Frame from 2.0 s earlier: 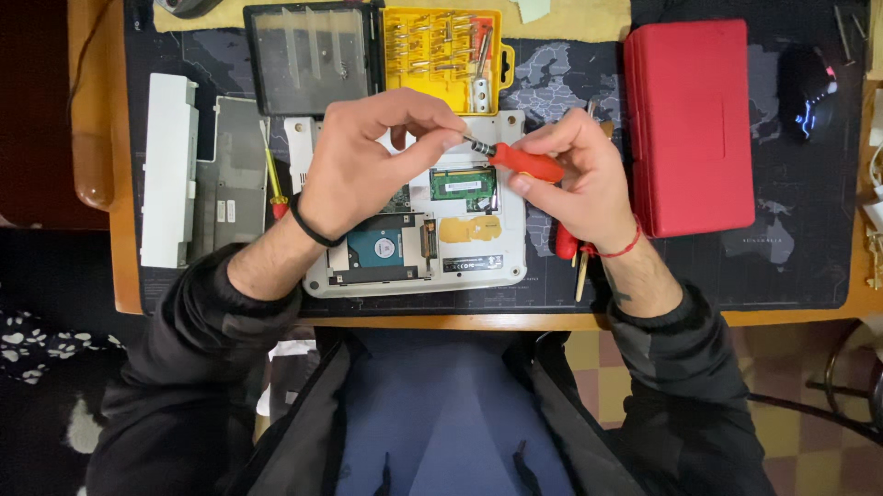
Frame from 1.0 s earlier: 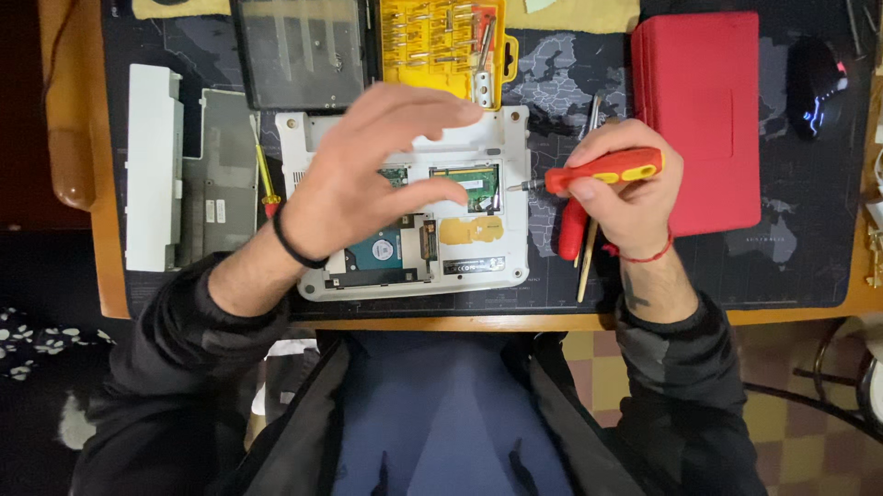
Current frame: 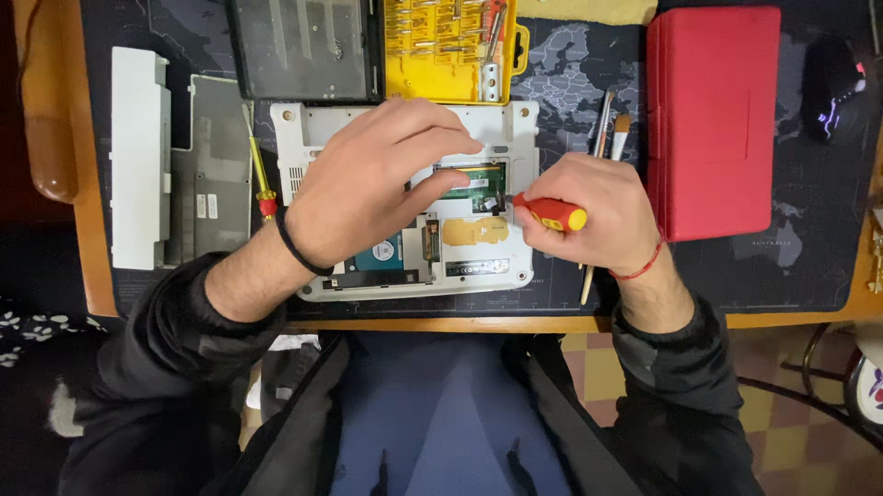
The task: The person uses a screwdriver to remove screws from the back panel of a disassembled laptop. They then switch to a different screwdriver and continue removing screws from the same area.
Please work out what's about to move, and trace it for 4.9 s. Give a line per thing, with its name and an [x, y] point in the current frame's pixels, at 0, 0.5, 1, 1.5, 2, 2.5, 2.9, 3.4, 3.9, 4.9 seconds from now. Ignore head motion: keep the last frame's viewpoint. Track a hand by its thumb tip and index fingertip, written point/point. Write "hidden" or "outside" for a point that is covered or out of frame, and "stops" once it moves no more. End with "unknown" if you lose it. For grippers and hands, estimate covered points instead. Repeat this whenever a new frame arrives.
red and yellow screwdriver: [548, 211] [555, 205] [554, 200] [552, 200] [553, 197] [554, 196] [553, 198] [549, 196] [553, 187] [558, 176]
left hand: [467, 177]/[473, 148] [465, 179]/[473, 150] [466, 183]/[472, 153] [463, 178]/[470, 156] [460, 180]/[468, 158] [462, 181]/[470, 161] [465, 176]/[471, 165] [466, 177]/[472, 164] [476, 174]/[472, 176] [469, 176]/[475, 171]
right hand: [516, 204]/[530, 207] [520, 202]/[537, 198] [517, 200]/[534, 194] [516, 200]/[538, 194] [518, 198]/[537, 192] [517, 195]/[533, 191] [519, 197]/[538, 193] [514, 196]/[532, 190] [520, 189]/[536, 182] [532, 177]/[544, 166]

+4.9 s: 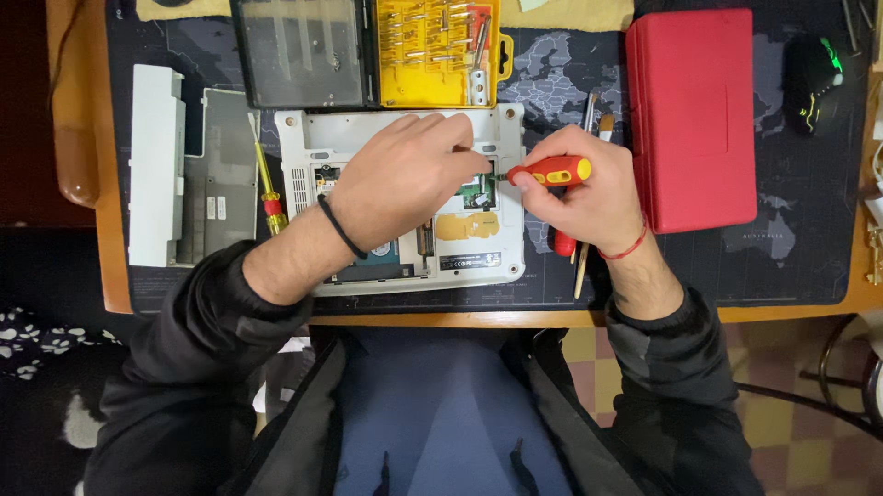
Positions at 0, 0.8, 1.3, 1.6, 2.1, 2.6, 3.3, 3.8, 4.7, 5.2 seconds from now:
red and yellow screwdriver: [545, 172] [557, 174] [558, 168] [559, 165] [550, 163] [550, 164] [551, 164] [551, 163] [556, 153] [541, 171]
tiny silver screw: hidden hidden [444, 129] [404, 109] hidden hidden hidden hidden hidden hidden
left hand: [462, 176]/[467, 170] [471, 177]/[467, 175] [439, 125]/[425, 123] [383, 108]/[390, 107] [349, 69]/[359, 81] [399, 117]/[406, 129] [361, 39]/[359, 48] [353, 43]/[371, 31] [391, 76]/[393, 70] [429, 154]/[420, 152]
right hand: [521, 174]/[532, 163] [528, 174]/[538, 163] [533, 170]/[542, 158] [533, 168]/[543, 157] [530, 168]/[539, 151] [529, 168]/[536, 153] [531, 169]/[539, 152] [531, 169]/[539, 151] [532, 159]/[543, 139] [511, 182]/[520, 165]

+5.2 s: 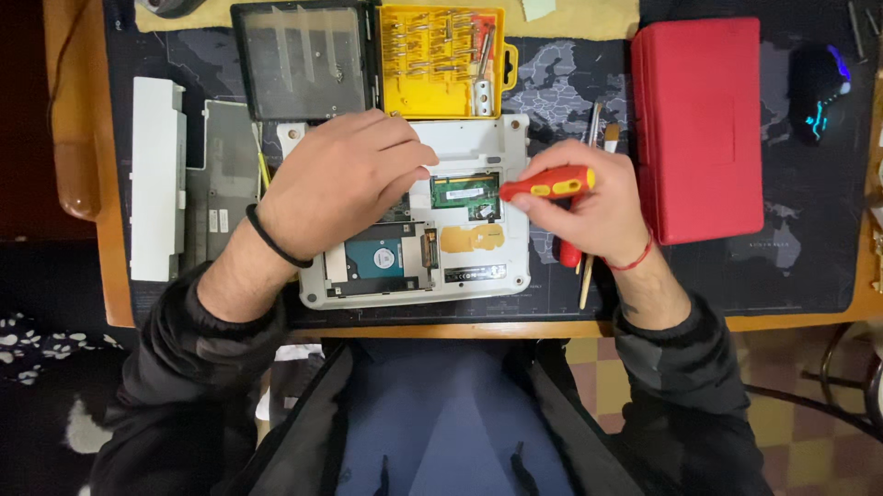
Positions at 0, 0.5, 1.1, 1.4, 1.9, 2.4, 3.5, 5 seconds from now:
red and yellow screwdriver: [545, 185] [519, 189] [503, 181] [503, 187] [502, 187] [504, 186] [507, 251] [553, 197]
left hand: [431, 169]/[422, 166] [416, 181]/[416, 174] [415, 182]/[419, 174] [416, 189]/[418, 171] [416, 189]/[418, 168] [417, 190]/[421, 167] [432, 184]/[432, 185] [446, 197]/[445, 186]
right hand: [514, 196]/[524, 179] [494, 203]/[508, 176] [481, 190]/[492, 169] [478, 199]/[490, 178] [475, 198]/[487, 179] [480, 197]/[491, 176] [487, 241]/[510, 243] [526, 192]/[539, 186]

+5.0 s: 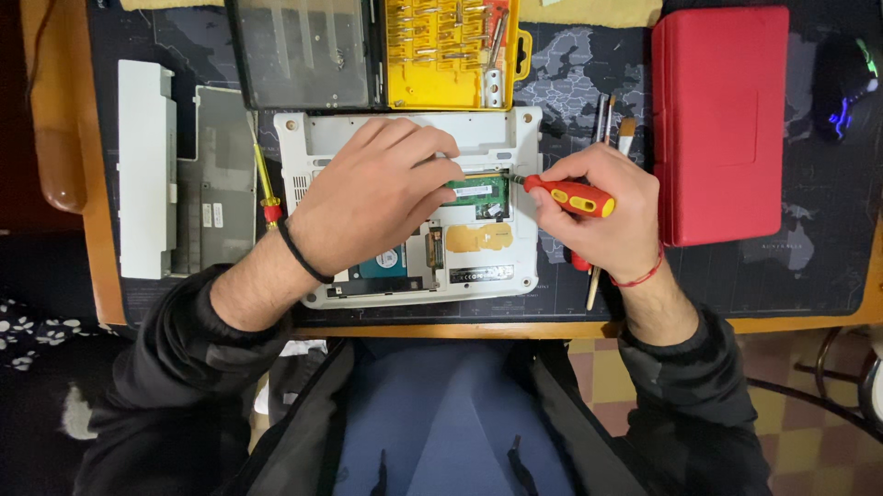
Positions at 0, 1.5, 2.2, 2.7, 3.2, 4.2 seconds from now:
red and yellow screwdriver: [563, 194] [544, 254] [553, 240] [533, 254] [521, 258] [512, 263]
left hand: [450, 193]/[449, 182] [461, 197]/[448, 193] [464, 192]/[457, 183] [468, 196]/[457, 185] [460, 179]/[450, 190] [450, 177]/[447, 182]
right hand: [534, 189]/[548, 182] [515, 244]/[532, 242] [520, 226]/[539, 229] [509, 238]/[530, 238] [494, 241]/[516, 242] [488, 252]/[510, 252]

